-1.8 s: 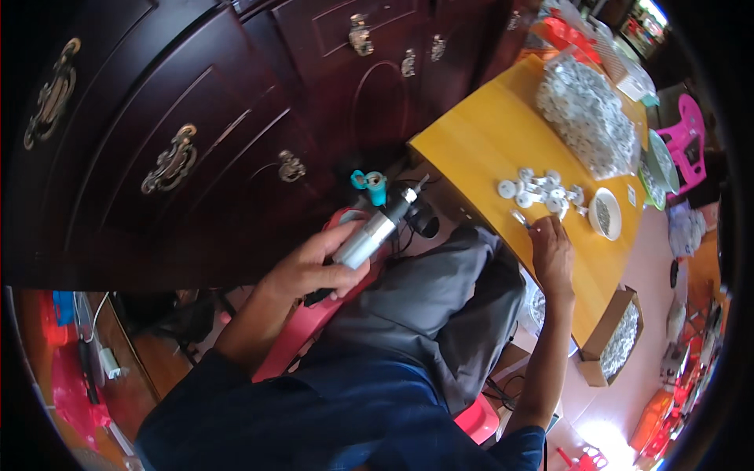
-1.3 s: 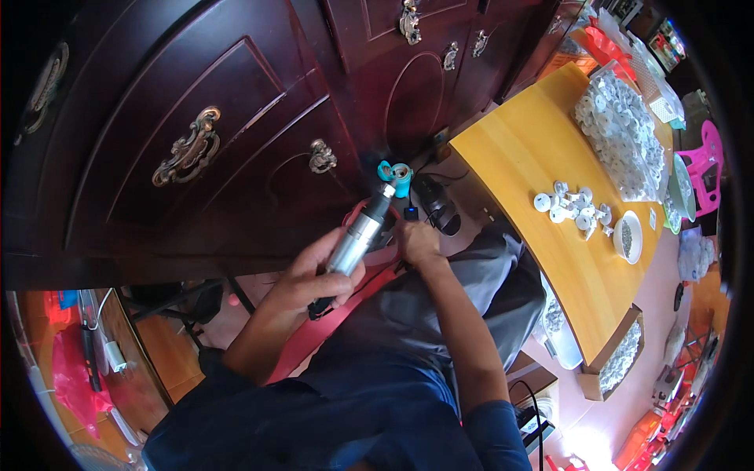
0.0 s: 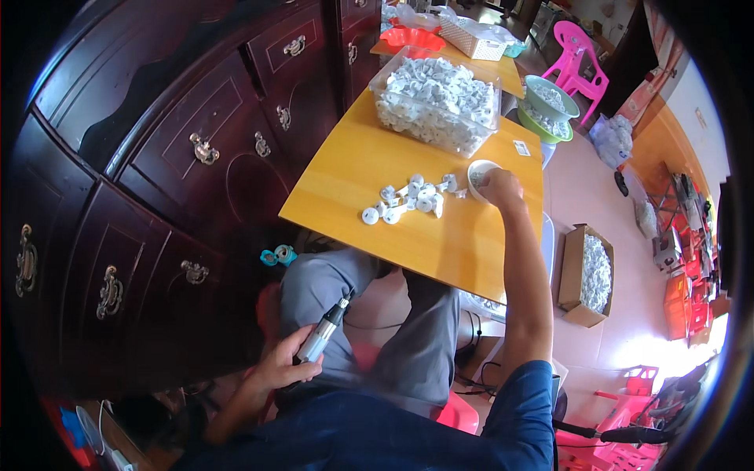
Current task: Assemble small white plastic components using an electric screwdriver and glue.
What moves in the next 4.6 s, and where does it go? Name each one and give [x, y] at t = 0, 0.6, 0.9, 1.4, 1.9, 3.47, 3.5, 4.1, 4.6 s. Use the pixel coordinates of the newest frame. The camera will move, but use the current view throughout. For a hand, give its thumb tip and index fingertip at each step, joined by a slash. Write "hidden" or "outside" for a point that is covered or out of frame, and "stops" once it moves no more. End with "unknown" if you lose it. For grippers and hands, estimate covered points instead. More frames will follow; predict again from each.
silver electric screwdriver: [319, 338] [337, 329] [347, 325] [371, 297] [370, 305] [366, 300] stops
white round plastic component: [438, 206] [438, 206] [438, 206] [438, 206] [438, 206] [438, 206] [438, 206] [429, 219] [420, 231]
left hand: [321, 369]/[326, 327] [334, 362]/[343, 322] [343, 358]/[355, 316] [369, 329]/[381, 287] [369, 333]/[379, 297] [365, 328]/[373, 285] [364, 327]/[372, 285] [365, 326]/[372, 284] [367, 321]/[369, 282]
right hand: [481, 187]/[483, 184] [485, 194]/[489, 191] [482, 187]/[483, 185] [472, 203]/[467, 205] [426, 253]/[425, 250] [436, 226]/[436, 215] [442, 221]/[443, 210] [440, 215]/[445, 204] [418, 233]/[418, 225]

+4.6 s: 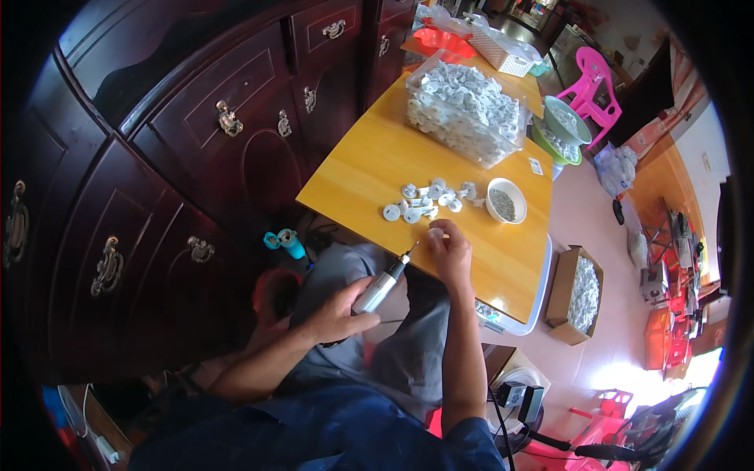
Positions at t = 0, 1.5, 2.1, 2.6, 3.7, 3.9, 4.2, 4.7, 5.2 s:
white round plastic component: [436, 234] [415, 246] [417, 247] hidden [528, 265] stops
right hand: [432, 235]/[432, 228] [412, 250]/[416, 240] [412, 251]/[415, 242] [499, 244]/[502, 236] [491, 203]/[489, 196] [439, 230]/[437, 226] [430, 237]/[429, 233] [430, 242]/[429, 237] [430, 246]/[427, 236]

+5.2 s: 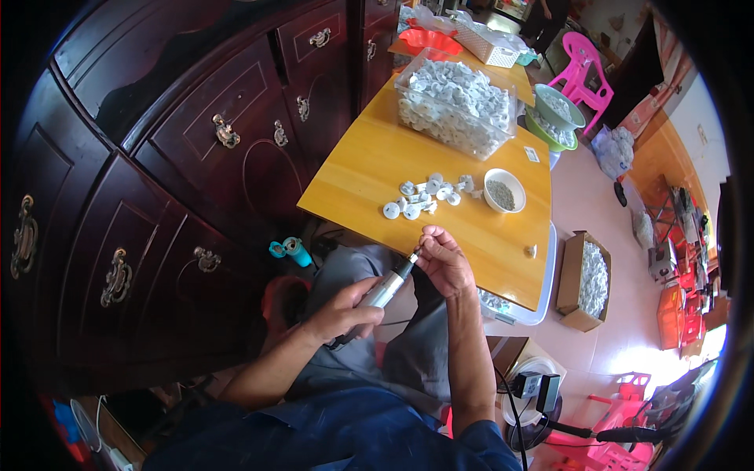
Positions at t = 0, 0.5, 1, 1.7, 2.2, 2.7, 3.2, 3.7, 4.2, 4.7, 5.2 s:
white round plastic component: [430, 207] [430, 207] [444, 220] [419, 234] [415, 237] [414, 238] [413, 241] [413, 240] hidden hidden hidden
left hand: [383, 313]/[394, 286] [383, 310]/[389, 281] [386, 311]/[391, 281] [386, 309]/[388, 281] [385, 307]/[387, 281] [385, 306]/[386, 282] [381, 302]/[387, 285] [379, 298]/[385, 285] [383, 314]/[392, 287] stops
right hand: [430, 240]/[427, 230] [438, 201]/[441, 204] [442, 216]/[444, 209] [421, 234]/[419, 224] [415, 238]/[414, 230] [413, 240]/[413, 231] [411, 242]/[413, 235] [410, 242]/[411, 236] [507, 239]/[510, 231] [501, 195]/[503, 196] [495, 195]/[502, 195]

